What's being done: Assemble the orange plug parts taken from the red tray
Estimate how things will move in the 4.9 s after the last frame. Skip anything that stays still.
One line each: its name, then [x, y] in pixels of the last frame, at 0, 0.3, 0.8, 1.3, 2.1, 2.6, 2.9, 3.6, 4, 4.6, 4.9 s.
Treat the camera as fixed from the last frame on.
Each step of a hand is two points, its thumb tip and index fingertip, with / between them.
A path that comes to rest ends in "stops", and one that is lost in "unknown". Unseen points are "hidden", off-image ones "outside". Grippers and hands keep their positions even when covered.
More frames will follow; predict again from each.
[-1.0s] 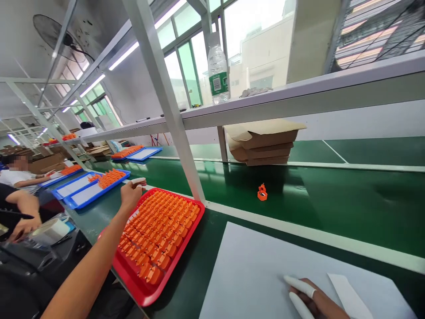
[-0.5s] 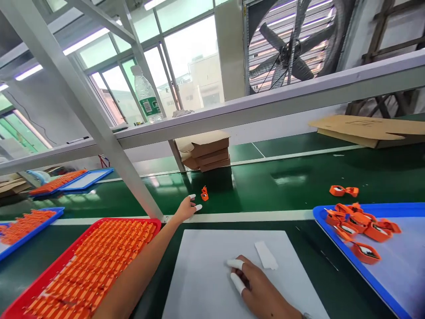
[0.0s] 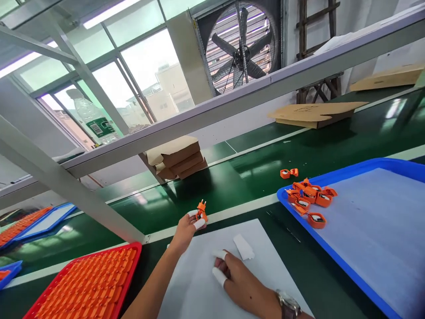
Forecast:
orange plug adapter: [201, 214] [209, 255] [202, 270] [203, 270] [207, 274] [208, 273] [204, 269] [209, 272] [208, 272] [211, 275] [205, 268]
left hand: [205, 218]/[202, 211] [211, 267]/[211, 250] [202, 275]/[205, 267] [203, 275]/[205, 263] [212, 284]/[209, 270] [212, 283]/[210, 269] [206, 280]/[207, 259] [210, 282]/[209, 264] [211, 281]/[210, 265] [208, 283]/[211, 263] [207, 277]/[207, 260]
right hand: [219, 271]/[215, 267] [217, 255]/[217, 239] [211, 279]/[208, 262] [214, 278]/[211, 270] [217, 278]/[211, 270] [216, 276]/[210, 269] [218, 261]/[213, 261] [216, 275]/[211, 267] [214, 275]/[208, 266] [215, 279]/[211, 269] [209, 290]/[207, 263]

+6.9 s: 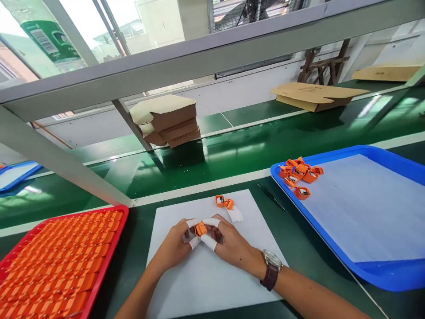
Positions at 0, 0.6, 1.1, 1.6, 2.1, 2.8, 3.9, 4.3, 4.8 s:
right hand: [206, 237]/[202, 227] [210, 234]/[203, 224] [208, 235]/[201, 230] [209, 233]/[206, 227] [210, 233]/[206, 228] [210, 235]/[202, 225] [213, 226]/[207, 222] [210, 232]/[205, 225] [210, 232]/[202, 228]

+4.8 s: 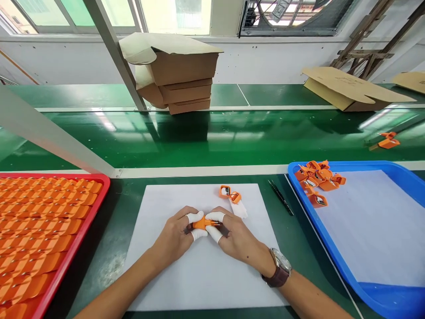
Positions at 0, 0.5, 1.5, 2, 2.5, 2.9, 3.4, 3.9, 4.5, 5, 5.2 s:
left hand: [205, 230]/[206, 219] [201, 231]/[207, 215] [201, 229]/[203, 212] [199, 228]/[201, 212] [198, 229]/[202, 214] [202, 232]/[205, 216] [203, 231]/[207, 217] [201, 231]/[207, 216] [201, 230]/[206, 215] [204, 234]/[204, 227] [202, 231]/[205, 229]
right hand: [211, 230]/[203, 224] [211, 229]/[206, 222] [215, 227]/[209, 214] [212, 222]/[207, 218] [212, 227]/[210, 213] [212, 230]/[204, 220] [210, 230]/[202, 223] [208, 230]/[204, 218] [210, 229]/[208, 215] [211, 231]/[205, 225] [209, 232]/[205, 228]

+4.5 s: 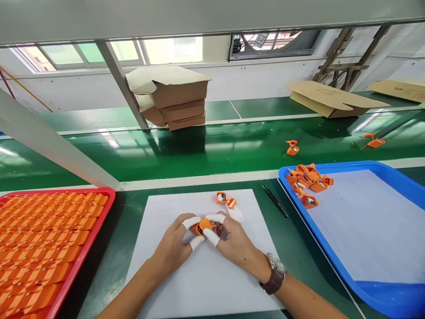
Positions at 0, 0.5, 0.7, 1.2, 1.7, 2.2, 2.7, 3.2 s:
orange plug adapter: [203, 227] [203, 231] [204, 228] [197, 234] [185, 234] [181, 231] [182, 230] [184, 229]
orange plug adapter: [226, 199] [226, 199] [226, 199] [226, 199] [229, 192] [249, 201] stops
orange plug adapter: [292, 148] [292, 148] [292, 148] [292, 148] [292, 148] [292, 148] [234, 153] [184, 215]
left hand: [200, 235]/[202, 218] [202, 238]/[201, 230] [200, 236]/[203, 232] [200, 238]/[203, 225] [189, 241]/[193, 229] [185, 237]/[190, 226] [184, 239]/[189, 230] [187, 240]/[191, 224]
right hand: [207, 232]/[205, 219] [208, 234]/[202, 228] [206, 235]/[202, 232] [207, 232]/[204, 224] [228, 197]/[222, 186] [245, 183]/[244, 173] [234, 156]/[236, 152] [212, 216]/[203, 209]

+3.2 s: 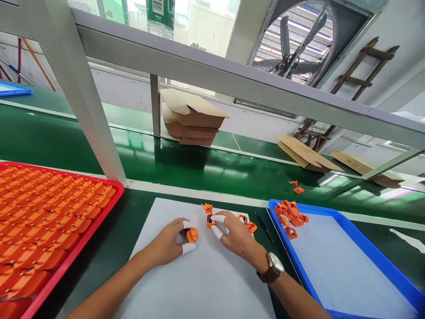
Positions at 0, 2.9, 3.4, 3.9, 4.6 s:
orange plug adapter: [191, 235] outside hidden hidden hidden
orange plug adapter: [209, 215] [210, 222] [210, 222] [213, 216] [189, 227]
left hand: [193, 245]/[198, 231] outside [141, 214]/[144, 200] [219, 226]/[208, 222] [193, 239]/[188, 236]

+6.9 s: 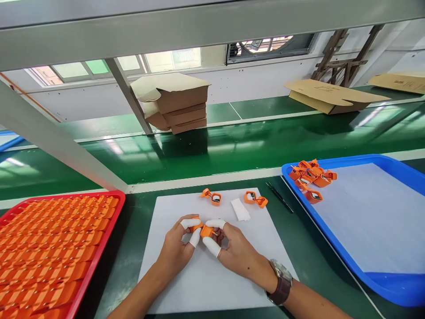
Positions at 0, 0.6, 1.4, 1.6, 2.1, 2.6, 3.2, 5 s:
orange plug adapter: [201, 229] [205, 230] [207, 232] [209, 232] [209, 233] [210, 234] [196, 225] outside
left hand: [197, 231]/[201, 224] [201, 237]/[205, 224] [202, 237]/[204, 230] [200, 236]/[206, 231] [201, 237]/[207, 232] [197, 238]/[211, 227] [197, 231]/[196, 217] outside
right hand: [209, 240]/[205, 226] [219, 234]/[204, 223] [212, 235]/[206, 227] [212, 235]/[206, 228] [212, 235]/[206, 228] [211, 236]/[206, 229] [211, 243]/[207, 219] unknown

